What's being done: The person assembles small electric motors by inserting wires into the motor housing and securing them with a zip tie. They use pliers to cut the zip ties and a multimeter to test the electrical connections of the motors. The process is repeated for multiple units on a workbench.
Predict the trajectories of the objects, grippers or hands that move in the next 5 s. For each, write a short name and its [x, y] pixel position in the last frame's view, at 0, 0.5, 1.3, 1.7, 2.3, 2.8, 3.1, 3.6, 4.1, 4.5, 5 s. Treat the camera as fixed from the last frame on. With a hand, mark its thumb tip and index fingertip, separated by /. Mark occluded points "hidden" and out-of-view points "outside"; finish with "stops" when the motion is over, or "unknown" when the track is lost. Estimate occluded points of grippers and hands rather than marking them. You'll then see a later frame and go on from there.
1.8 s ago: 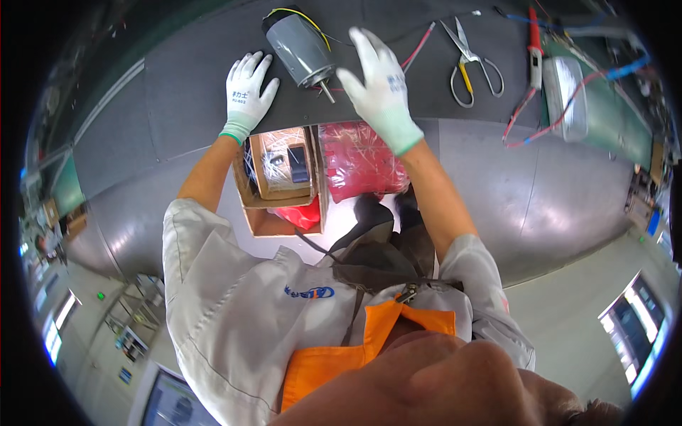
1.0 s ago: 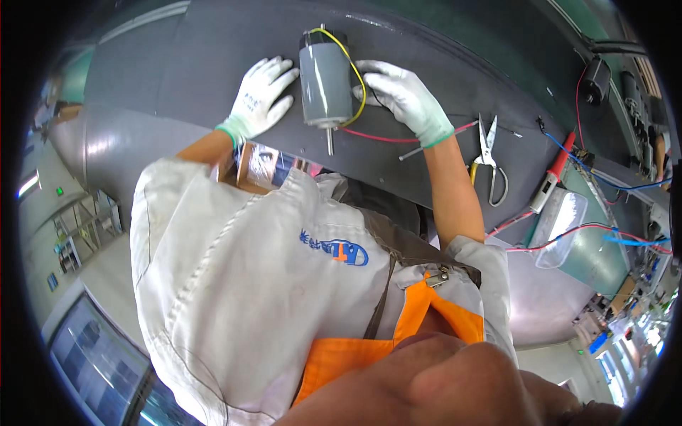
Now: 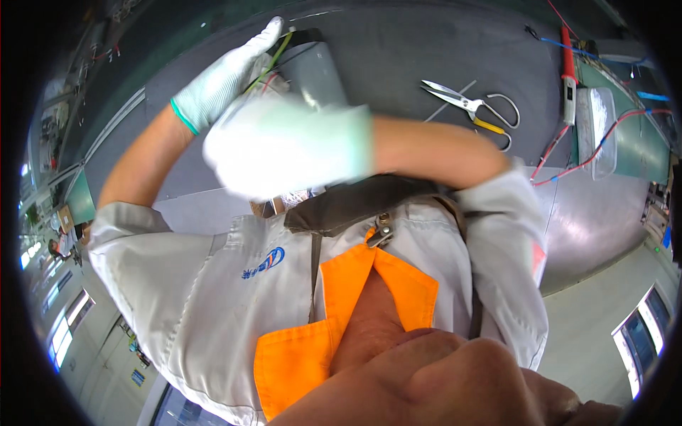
gray motor with colored wires and bare shaft: [312, 75] [315, 90] [370, 108] [368, 108] [363, 112] [378, 115] [379, 116] [383, 120] [396, 115] [392, 119] [331, 110]
scissors with yellow-wrapped handle: [473, 106] [468, 101] [527, 106] stops
white zip tie: [450, 101] [450, 101] [453, 86] [406, 100] [389, 41] [424, 49] [426, 52] [431, 53] [449, 68] [465, 60] [323, 51]
left hand: [280, 27]/[300, 67] [285, 46]/[282, 72] [366, 85]/[351, 59] [371, 65]/[338, 83] [376, 50]/[369, 60] [396, 68]/[396, 69] [396, 73]/[397, 72] [412, 71]/[412, 67] [402, 88]/[409, 74] [403, 89]/[402, 82] [297, 64]/[296, 62]
right hand: [243, 174]/[239, 168] [438, 93]/[433, 64] [429, 133]/[422, 125] [445, 101]/[427, 93] [404, 93]/[395, 78] [437, 63]/[434, 40] [434, 65]/[425, 41] [429, 70]/[419, 62] [459, 71]/[456, 67] [462, 53]/[454, 52] [560, 98]/[549, 93]

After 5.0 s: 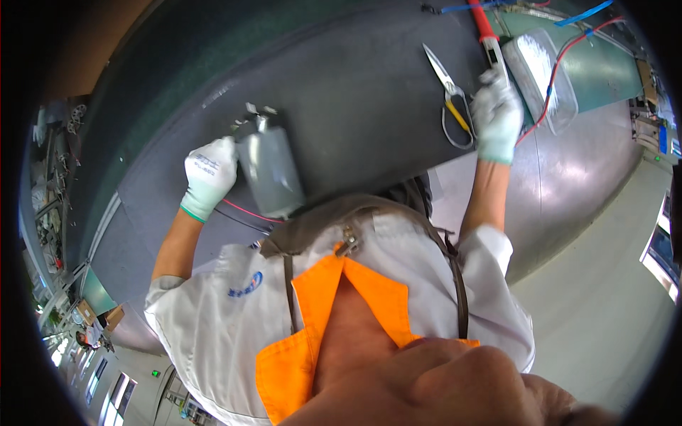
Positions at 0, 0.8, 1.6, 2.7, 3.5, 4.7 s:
gray motor with colored wires and bare shaft: [270, 167] [306, 167] [303, 171] [303, 171] [309, 176] [318, 175]
white zip tie: [240, 122] [295, 125] [280, 134] hidden hidden [267, 122]
white zip tie: hidden hidden hidden [300, 108] [314, 112] [339, 124]
left hand: [227, 137]/[226, 135] [289, 132]/[281, 139] [283, 133]/[276, 148] [295, 120]/[297, 114] [306, 123]/[311, 109] [315, 155]/[317, 142]
right hand: [484, 74]/[470, 74] [570, 86]/[570, 82] [618, 89]/[615, 75] [330, 118]/[315, 98] [316, 116]/[304, 102] [348, 99]/[337, 109]

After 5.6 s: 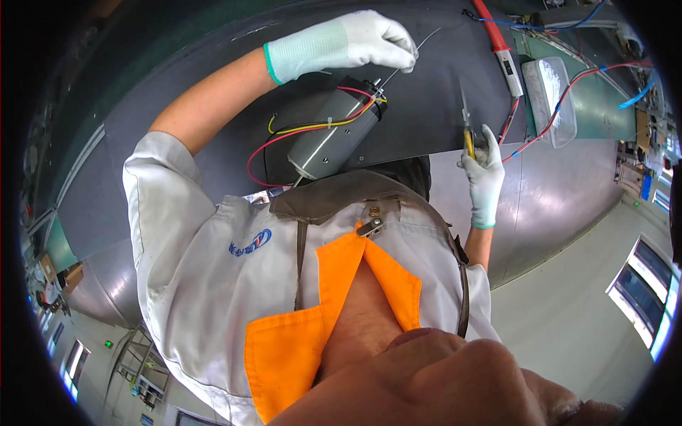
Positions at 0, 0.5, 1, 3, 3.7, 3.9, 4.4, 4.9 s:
gray motor with colored wires and bare shaft: [336, 131] [335, 131] [342, 127] [344, 122] [341, 126] [341, 126] [299, 123] [129, 165]
scissors with yellow-wrapped handle: [467, 126] [409, 112] [452, 96] [385, 132] [430, 101] [450, 85] stops
white zip tie: [400, 68] [401, 63] [324, 68] hidden hidden hidden hidden hidden
left hand: [409, 62]/[401, 64] [421, 49]/[414, 44] [310, 70]/[307, 63] [337, 131]/[356, 120] [319, 148]/[309, 100] [327, 170]/[289, 101] [276, 131]/[284, 108] [103, 174]/[111, 157]
right hand: [462, 156]/[481, 127] [400, 146]/[413, 98] [435, 111]/[453, 95] [384, 161]/[401, 93] [412, 121]/[439, 91] [446, 101]/[467, 79] [336, 25]/outside [243, 262]/[216, 245]

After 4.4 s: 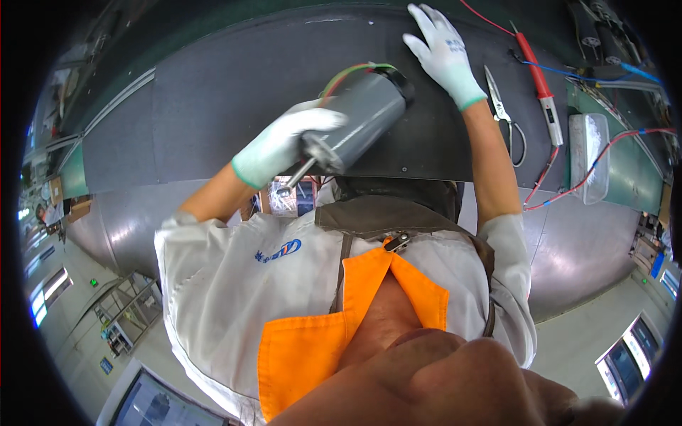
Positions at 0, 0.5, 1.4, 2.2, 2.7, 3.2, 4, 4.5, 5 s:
gray motor with colored wires and bare shaft: [357, 117] [179, 105] outside stops
red and white test probe: [542, 92] [542, 92] [542, 92] [542, 92] [542, 92] [542, 92] [542, 92] [542, 92] [490, 38]
black test clip with blue lead: [516, 55] [516, 55] [516, 55] [385, 25] [389, 23] [389, 22] [382, 27] [372, 23] [365, 13]
left hand: [333, 119]/[344, 102] [149, 105]/[161, 94] outside outside outside outside outside outside outside
right hand: [409, 40]/[414, 13] [258, 239]/[236, 214] [556, 71]/[550, 64] [402, 38]/[397, 29] [407, 32]/[402, 24] [408, 27]/[401, 21] [399, 27]/[395, 20] [409, 36]/[410, 17] [512, 69]/[515, 53]

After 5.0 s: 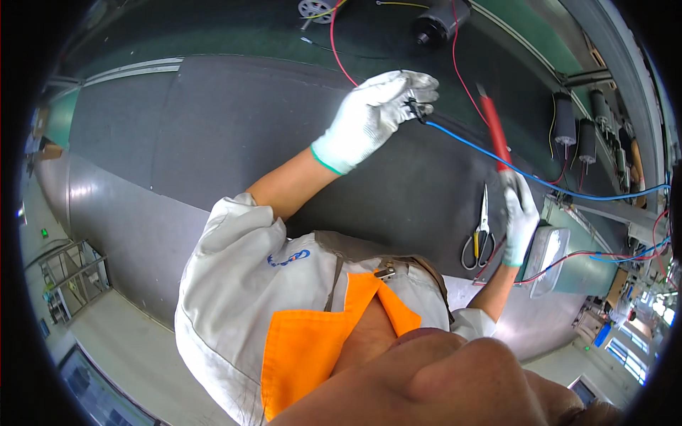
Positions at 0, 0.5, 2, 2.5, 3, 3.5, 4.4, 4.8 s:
gray motor with colored wires and black pulley: [441, 21] [441, 21] [427, 9] [403, 130] [401, 191] [396, 195] [374, 166] [375, 197]
red and white test probe: [502, 154] [368, 60] [530, 207] stops
black test clip with blue lead: [416, 111] [416, 103] [567, 173] hidden hidden hidden hidden hidden
left hand: [396, 75]/[424, 78] [394, 67]/[425, 64] [363, 69]/[361, 50] [393, 107]/[395, 66] [416, 148]/[423, 115] [391, 139]/[378, 147] [393, 117]/[368, 121] [382, 150]/[374, 143]
right hand: [510, 189]/[517, 173] [401, 69]/[388, 62] [395, 18]/[384, 20] [385, 187]/[386, 195] [437, 176]/[451, 147] [408, 179]/[421, 163] [460, 258]/[451, 234] [551, 234]/[555, 232]

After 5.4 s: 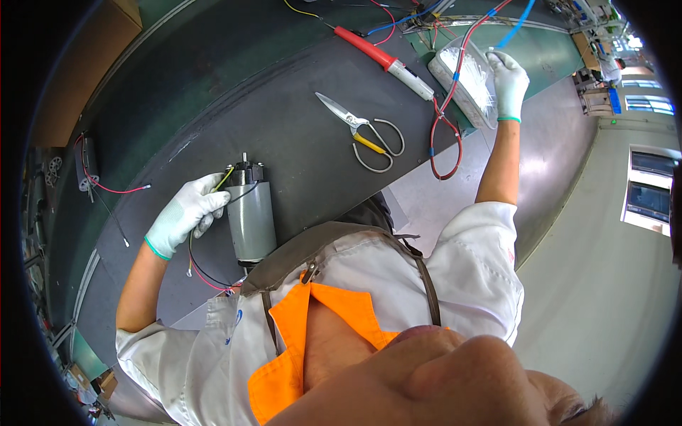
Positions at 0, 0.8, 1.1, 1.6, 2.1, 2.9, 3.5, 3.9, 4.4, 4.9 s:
gray motor with colored wires and black pulley: [250, 216] [244, 222] [241, 229] [248, 226] [252, 226] [255, 223] [263, 219] [266, 217] [271, 227] [269, 229]
white zip tie: [482, 53] [297, 177] [235, 202] [230, 160] [246, 160] [257, 158] [282, 157] [281, 139] [283, 167] [279, 126]
left hand: [227, 194]/[231, 188] [217, 187]/[218, 216] [213, 184]/[220, 221] [226, 172]/[231, 171] [237, 174]/[241, 166] [249, 165]/[254, 157] [251, 177]/[245, 154] [258, 181]/[259, 169] [267, 199]/[269, 184] [267, 180]/[264, 162]
right hand: [491, 56]/[493, 54] [303, 126]/[291, 127] [255, 204]/[244, 194] [245, 166]/[234, 155] [249, 159]/[238, 141] [255, 160]/[243, 148] [292, 146]/[288, 147] [283, 111]/[284, 115] [287, 141]/[280, 157] [363, 142]/[358, 118]

